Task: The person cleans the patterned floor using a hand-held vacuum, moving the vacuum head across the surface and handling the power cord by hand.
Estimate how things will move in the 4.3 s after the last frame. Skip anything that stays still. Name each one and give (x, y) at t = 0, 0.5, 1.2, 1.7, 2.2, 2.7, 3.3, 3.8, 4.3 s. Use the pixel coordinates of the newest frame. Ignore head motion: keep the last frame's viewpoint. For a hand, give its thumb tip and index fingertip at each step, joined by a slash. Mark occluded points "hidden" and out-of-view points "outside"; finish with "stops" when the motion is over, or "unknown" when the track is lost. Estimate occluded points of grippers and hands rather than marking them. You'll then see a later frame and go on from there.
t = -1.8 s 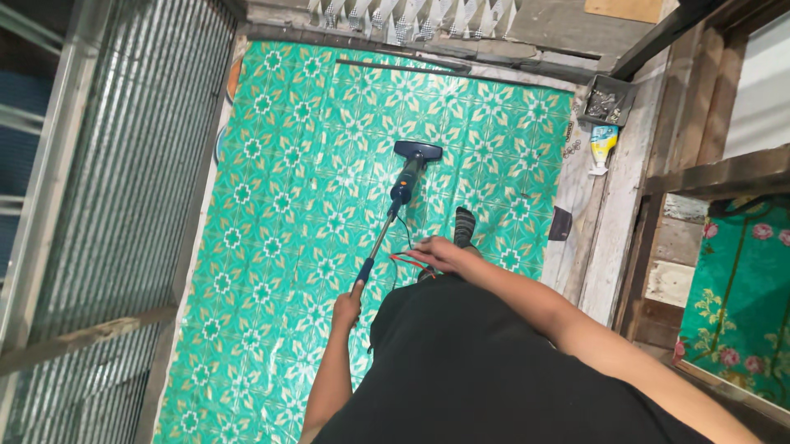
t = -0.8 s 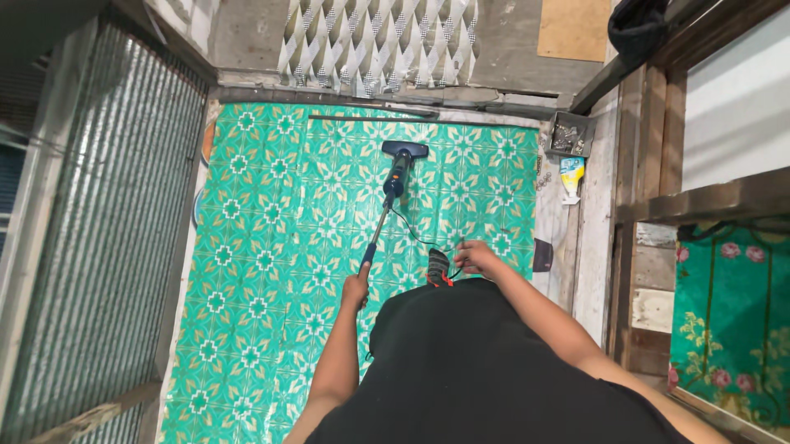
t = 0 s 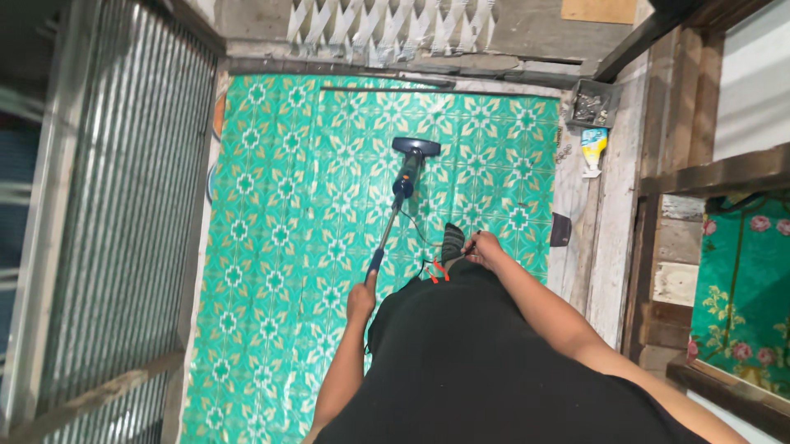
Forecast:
blue stick vacuum cleaner: (402, 190) (382, 255) (403, 150) (396, 175) (376, 265) (383, 224) (397, 149) (344, 226) (330, 272)
black power cord: (431, 245) (415, 287) (398, 240) (411, 242) (413, 274) (428, 276) (464, 227) (419, 258) (395, 294)
left hand: (374, 268)/(370, 290) (355, 358)/(356, 379) (372, 200)/(365, 220) (359, 238)/(353, 258) (351, 393)/(347, 374) (361, 325)/(358, 345) (390, 204)/(383, 219) (362, 310)/(359, 324) (309, 376)/(315, 407)
right hand: (468, 230)/(464, 233) (444, 254)/(442, 253) (406, 235)/(405, 235) (440, 234)/(436, 229) (446, 260)/(441, 260) (453, 265)/(452, 260) (477, 247)/(475, 242) (459, 266)/(457, 260) (438, 269)/(437, 266)

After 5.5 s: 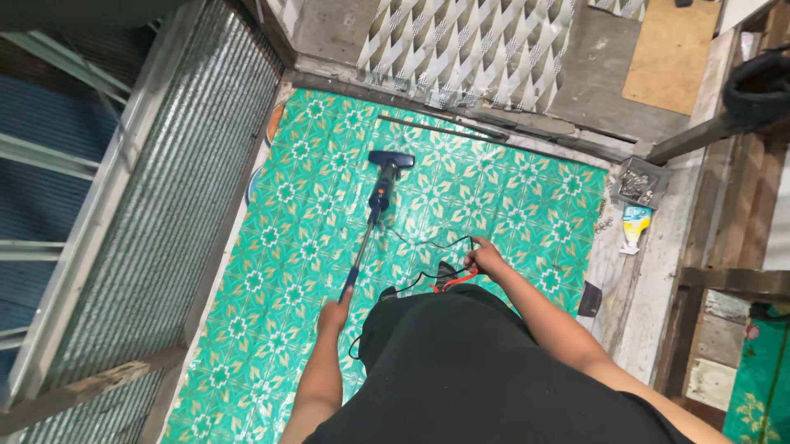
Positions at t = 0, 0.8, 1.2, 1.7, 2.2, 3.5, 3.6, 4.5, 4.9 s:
blue stick vacuum cleaner: (378, 202) (351, 238) (368, 175) (350, 222) (326, 284) (352, 220) (346, 239) (364, 196) (366, 203)
black power cord: (444, 245) (399, 284) (404, 252) (393, 284) (391, 278) (404, 274) (399, 279) (391, 271) (401, 287)
left hand: (352, 284)/(341, 308) (302, 328)/(291, 356) (340, 230)/(329, 262) (309, 301)/(297, 331) (261, 390)/(249, 418) (305, 294)/(298, 323) (291, 327)/(285, 361) (326, 256)/(317, 282) (333, 256)/(327, 280)
right hand: (468, 254)/(468, 237) (422, 283)/(424, 265) (426, 282)/(430, 266) (413, 287)/(415, 269) (398, 281)/(396, 266) (407, 277)/(407, 263) (402, 277)/(400, 262) (403, 277)/(404, 263) (417, 305)/(418, 288)

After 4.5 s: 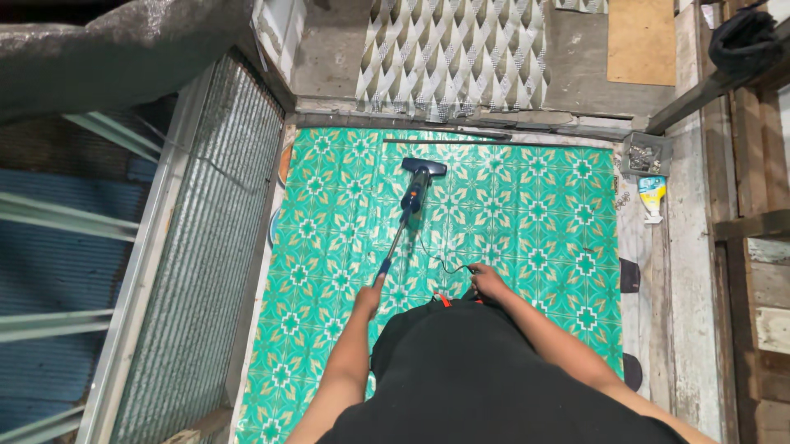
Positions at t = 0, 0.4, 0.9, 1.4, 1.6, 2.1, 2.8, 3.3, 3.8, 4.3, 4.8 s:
blue stick vacuum cleaner: (410, 203) (415, 210) (391, 309) (382, 295) (405, 248) (454, 194) (466, 277) (451, 197) (456, 190) (482, 285) (491, 305)
black power cord: (451, 271) (465, 286) (476, 327) (462, 317) (454, 288) (456, 298) (465, 366) (403, 297) (339, 282) (397, 343) (446, 295)
left hand: (385, 269)/(378, 298) (393, 267)/(388, 294) outside (306, 414)/(293, 414) (347, 339)/(334, 338) (456, 248)/(449, 252) (476, 342)/(471, 354) (384, 311)/(383, 308) (245, 362)/(239, 362) (357, 328)/(353, 344) (430, 299)/(432, 300)
right hand: (466, 274)/(461, 262) (487, 299)/(481, 283) (489, 328)/(482, 312) (475, 321)/(470, 306) (464, 295)/(460, 279) (475, 289)/(472, 292) (472, 352)/(471, 354) (456, 244)/(473, 219) (486, 250)/(498, 223) (529, 384)/(537, 363) (543, 408)/(550, 385)

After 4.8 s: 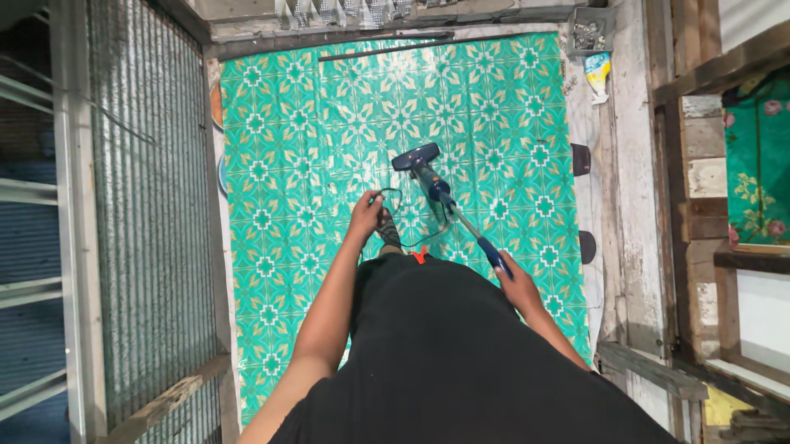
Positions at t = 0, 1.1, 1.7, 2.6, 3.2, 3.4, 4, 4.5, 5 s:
blue stick vacuum cleaner: (439, 191) (420, 152) (427, 154) (388, 51) (433, 37) (429, 28) (342, 10) (373, 15) (392, 2)
black power cord: (395, 191) (396, 234) (398, 228) (391, 133) (433, 81) (431, 80) (401, 63) (431, 61) (455, 35)
left hand: (380, 198)/(383, 199) (394, 235)/(390, 231) (400, 229)/(395, 226) (382, 146)/(379, 153) (433, 84)/(428, 92) (431, 82)/(426, 91) (408, 67)/(406, 76) (432, 70)/(430, 80) (457, 36)/(453, 45)
right hand: (496, 270)/(501, 252) (467, 214)/(474, 198) (489, 222)/(496, 204) (449, 93)/(449, 80) (552, 10)/(533, 3) outside outside outside outside

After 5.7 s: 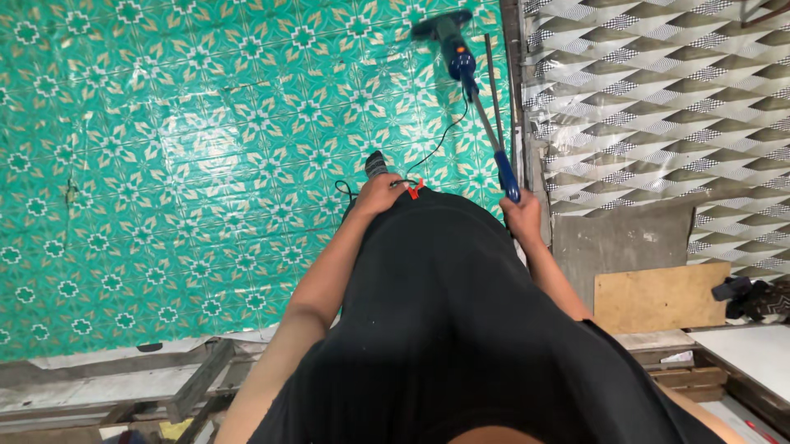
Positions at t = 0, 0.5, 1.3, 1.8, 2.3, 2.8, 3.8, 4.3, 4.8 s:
blue stick vacuum cleaner: (463, 68) (455, 55) outside outside outside outside outside outside outside
black power cord: (413, 169) (405, 164) (418, 110) (389, 50) (429, 87) (435, 86) (441, 97) (452, 86) (435, 8)
left hand: (407, 186)/(402, 184) (401, 185)/(396, 184) (407, 130)/(402, 134) (376, 78)/(372, 85) (420, 99)/(417, 100) (417, 103)/(411, 107) (430, 108)/(424, 112) (442, 102)/(436, 105) (425, 39)/(421, 48)
right hand: (504, 199)/(508, 206) (488, 152)/(489, 159) (472, 92)/(479, 92) outside (492, 80)/(501, 85) (487, 75)/(484, 83) (514, 93)/(523, 95) (501, 79)/(510, 48) outside

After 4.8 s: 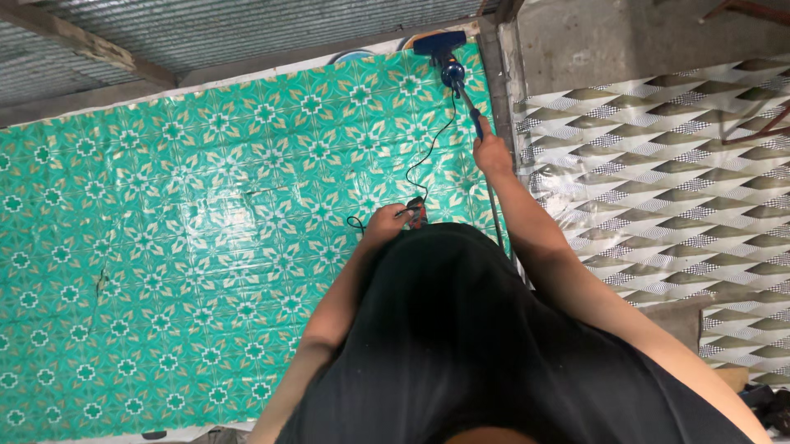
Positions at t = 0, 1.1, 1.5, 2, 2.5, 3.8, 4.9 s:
blue stick vacuum cleaner: (453, 76) (468, 142) (461, 84) (466, 131) (478, 161) (503, 84) (410, 62)
black power cord: (420, 187) (446, 226) (426, 202) (435, 223) (457, 230) (472, 163) (422, 132)
left hand: (411, 213)/(409, 216) (434, 240)/(429, 240) (419, 231)/(415, 232) (434, 245)/(427, 246) (447, 245)/(442, 245) (467, 165)/(460, 173) (420, 136)/(420, 145)
right hand: (477, 141)/(484, 115) (501, 226)/(512, 203) (486, 146)/(496, 122) (506, 218)/(512, 188) (539, 263)/(540, 230) (627, 132)/(617, 116) (531, 41)/(519, 26)

